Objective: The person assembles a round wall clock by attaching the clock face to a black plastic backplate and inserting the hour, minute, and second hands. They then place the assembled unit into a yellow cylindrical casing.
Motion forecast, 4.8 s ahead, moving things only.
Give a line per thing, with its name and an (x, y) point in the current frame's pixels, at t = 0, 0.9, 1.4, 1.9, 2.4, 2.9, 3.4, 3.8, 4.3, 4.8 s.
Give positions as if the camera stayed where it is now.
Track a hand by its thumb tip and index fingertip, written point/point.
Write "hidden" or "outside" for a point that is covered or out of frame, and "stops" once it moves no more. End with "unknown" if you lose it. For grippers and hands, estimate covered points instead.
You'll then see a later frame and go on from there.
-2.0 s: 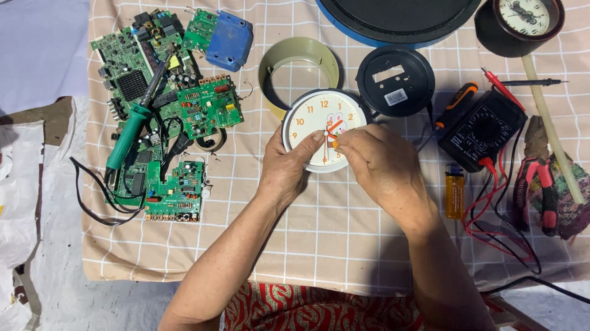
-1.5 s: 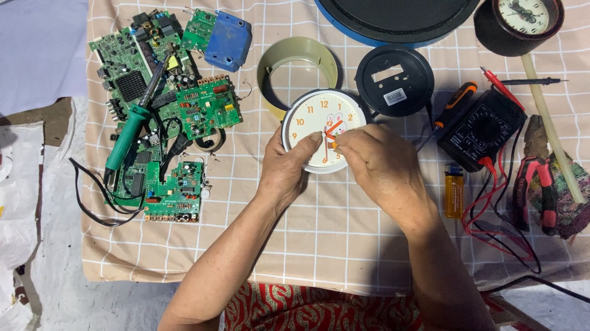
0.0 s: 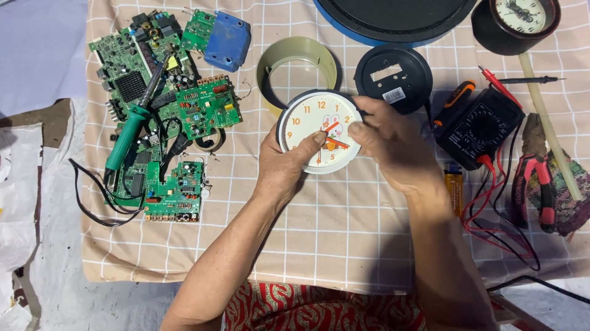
right hand: (347, 126)/(347, 100) (337, 126)/(340, 106) (332, 128)/(338, 101) (329, 142)/(344, 110) (327, 144)/(342, 113) (330, 143)/(343, 113) (328, 144)/(342, 115) stops

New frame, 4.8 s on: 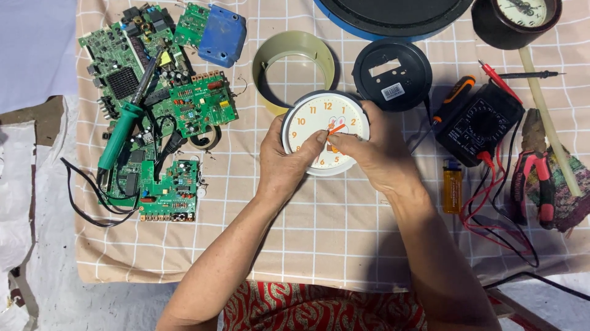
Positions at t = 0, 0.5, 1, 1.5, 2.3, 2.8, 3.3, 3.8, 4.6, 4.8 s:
white round clock with orange numerals and hands: (325, 132) (324, 133) (323, 132) (324, 132) (323, 133) (321, 131) (314, 133) (311, 133) (330, 147) (330, 146)
left hand: (328, 136)/(306, 120) (327, 136)/(305, 122) (319, 130)/(305, 118) (309, 122)/(305, 118) (298, 122)/(303, 119) (291, 116)/(302, 118) (279, 113)/(294, 119) (272, 116)/(289, 115) (283, 119)/(309, 118) (284, 120)/(308, 118)
right hand: (327, 141)/(341, 116) (322, 141)/(336, 114) (326, 134)/(335, 111) (317, 137)/(337, 112) (319, 138)/(333, 111) (339, 111)/(340, 109) (439, 69)/(429, 83) (464, 71)/(463, 92) (379, 102)/(367, 98) (362, 120)/(356, 109)

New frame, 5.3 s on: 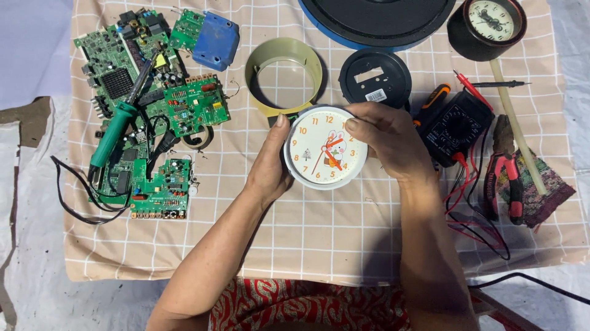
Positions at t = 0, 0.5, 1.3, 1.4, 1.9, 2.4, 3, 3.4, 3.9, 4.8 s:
white round clock with orange numerals and hands: (325, 147) (331, 144) (317, 135) (319, 136) (318, 137) (320, 139) (319, 137) (321, 136) (319, 140) (214, 94)
left hand: (280, 118)/(302, 115) (296, 128)/(308, 124) (270, 113)/(298, 113) (272, 114)/(299, 114) (274, 118)/(296, 114) (283, 119)/(301, 118) (275, 112)/(302, 113) (276, 116)/(307, 125) (274, 116)/(305, 124) (152, 99)/(195, 84)
right hand: (347, 125)/(345, 109) (358, 121)/(355, 111) (373, 100)/(351, 104) (360, 109)/(344, 110) (343, 113)/(337, 132) (346, 100)/(339, 132) (341, 98)/(329, 123) (345, 101)/(344, 109) (338, 99)/(338, 117) (321, 121)/(334, 89)

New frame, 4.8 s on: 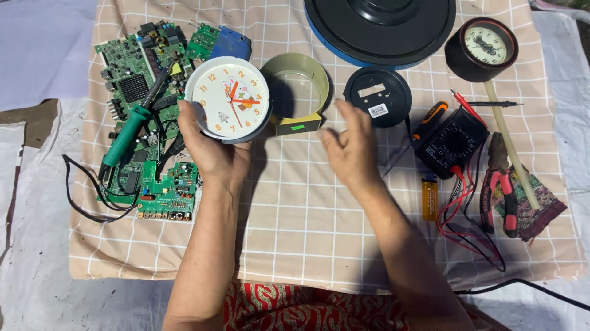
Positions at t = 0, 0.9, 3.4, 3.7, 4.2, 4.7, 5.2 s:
white round clock with orange numerals and hands: (229, 99) (221, 100) (256, 101) (251, 113) (247, 217) (253, 245) (278, 222)
yellow cylindrical clock casing: (294, 90) (305, 106) (326, 134) stops
left hand: (171, 99)/(211, 88) (164, 100)/(205, 90) (207, 103)/(239, 85) (197, 114)/(232, 94) (182, 216)/(228, 202) (193, 240)/(240, 228) (231, 206)/(264, 203)
right hand: (326, 131)/(340, 101) (312, 148)/(315, 133) (371, 272)/(358, 259) (375, 255)/(369, 239) (370, 275)/(365, 258) (361, 274)/(359, 260) (359, 264)/(357, 254)

